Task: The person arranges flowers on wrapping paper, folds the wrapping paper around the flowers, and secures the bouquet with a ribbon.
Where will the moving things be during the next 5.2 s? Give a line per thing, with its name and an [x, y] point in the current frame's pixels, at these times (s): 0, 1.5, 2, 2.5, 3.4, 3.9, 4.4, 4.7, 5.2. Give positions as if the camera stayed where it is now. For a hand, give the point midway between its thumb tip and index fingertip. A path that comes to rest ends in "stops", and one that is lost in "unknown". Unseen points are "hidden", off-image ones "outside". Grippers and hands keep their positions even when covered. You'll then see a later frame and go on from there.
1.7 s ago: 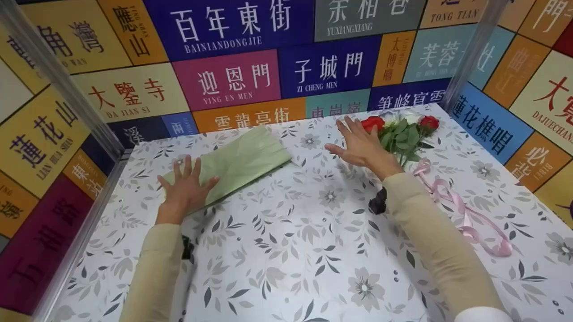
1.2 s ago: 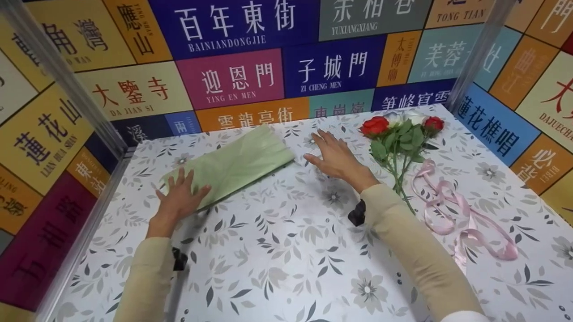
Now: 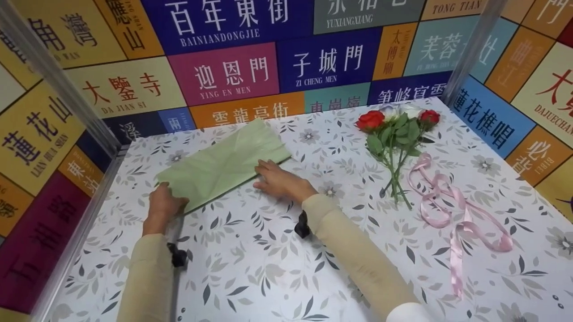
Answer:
green and cream wrapping paper: [226, 164] [230, 172] [238, 178] [241, 178] [268, 166] [288, 172] [300, 180] [293, 180] [288, 181]
left hand: [183, 187] [173, 182] [191, 187] [206, 176] [299, 173] [304, 179] [264, 200] [250, 201] [259, 202]
right hand: [261, 172] [272, 178] [284, 177] [295, 156] [297, 135] [328, 150] [358, 156] [361, 167] [340, 189]

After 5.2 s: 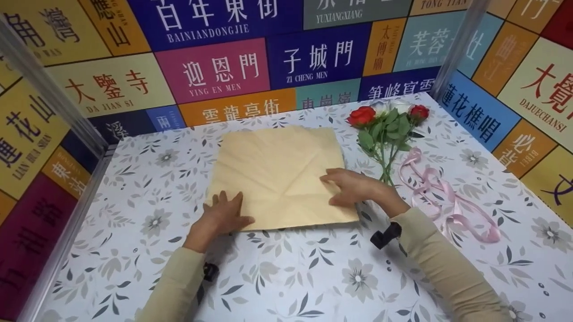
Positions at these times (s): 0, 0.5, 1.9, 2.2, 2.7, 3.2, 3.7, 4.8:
green and cream wrapping paper: [280, 178] [279, 181] [281, 195] stops
blue-tinted white rose: [382, 128] [382, 128] [382, 128] [382, 128] [382, 128] [383, 129] [380, 126] [331, 94]
left hand: [251, 200] [253, 199] [246, 204] [246, 207] [250, 212] stops
right hand: [332, 185] [324, 195] [340, 171] [363, 159] [391, 170] [398, 172] [397, 167] [343, 138]

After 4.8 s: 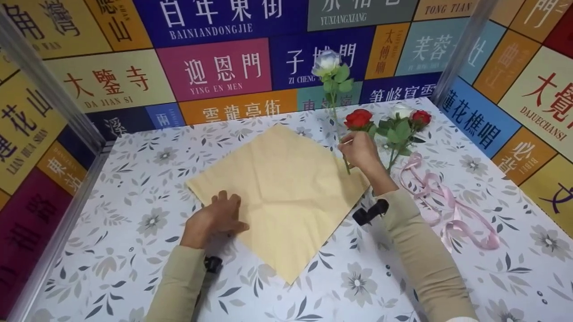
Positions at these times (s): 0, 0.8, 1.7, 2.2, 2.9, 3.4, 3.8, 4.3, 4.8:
blue-tinted white rose: [334, 97] [279, 122] [259, 139] [256, 141] stops
right hand: [345, 141] [287, 158] [268, 169] [267, 171] [312, 154] [367, 157] [388, 161] [395, 166] [397, 163]

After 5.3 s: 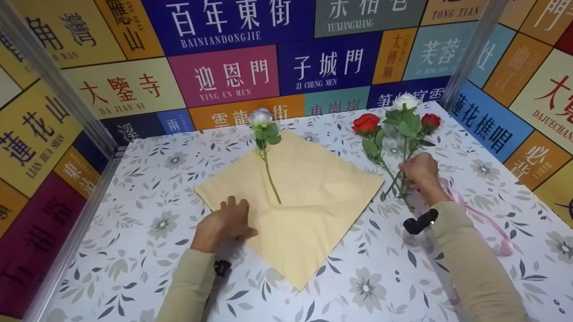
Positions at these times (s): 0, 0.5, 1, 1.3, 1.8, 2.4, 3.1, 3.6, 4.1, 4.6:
white rose: [406, 133] [404, 115] [365, 104] [333, 109] [302, 115] [280, 132] [274, 134] stops
right hand: [406, 162] [404, 147] [369, 141] [339, 144] [313, 149] [294, 160] [287, 162] [285, 163] [292, 158] [315, 148]

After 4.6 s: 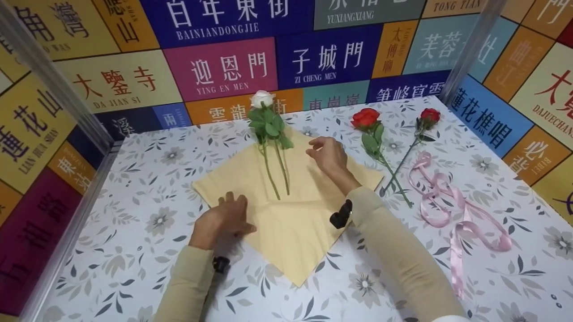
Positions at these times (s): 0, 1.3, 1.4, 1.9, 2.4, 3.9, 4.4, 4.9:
large bright red rose: [375, 144] [375, 144] [375, 144] [375, 144] [374, 145] [377, 133] [398, 129] [409, 136]
right hand: [314, 143] [393, 156] [395, 159] [395, 169] [398, 167] [399, 163] [393, 155] [396, 158]

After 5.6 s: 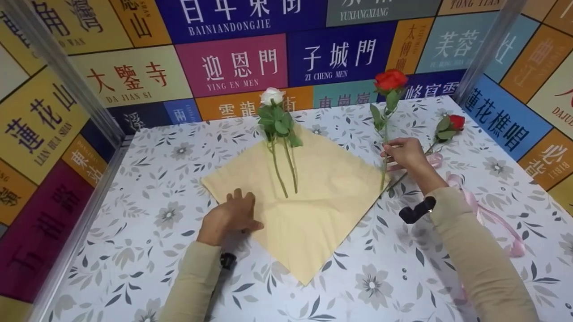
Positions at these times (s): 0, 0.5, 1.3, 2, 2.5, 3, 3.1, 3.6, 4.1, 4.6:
large bright red rose: [386, 117] [343, 123] [301, 131] [290, 136] stops
right hand: [388, 142] [348, 146] [311, 149] [298, 155] [300, 154] [334, 141] [344, 140] [387, 142] [418, 149] [418, 159]

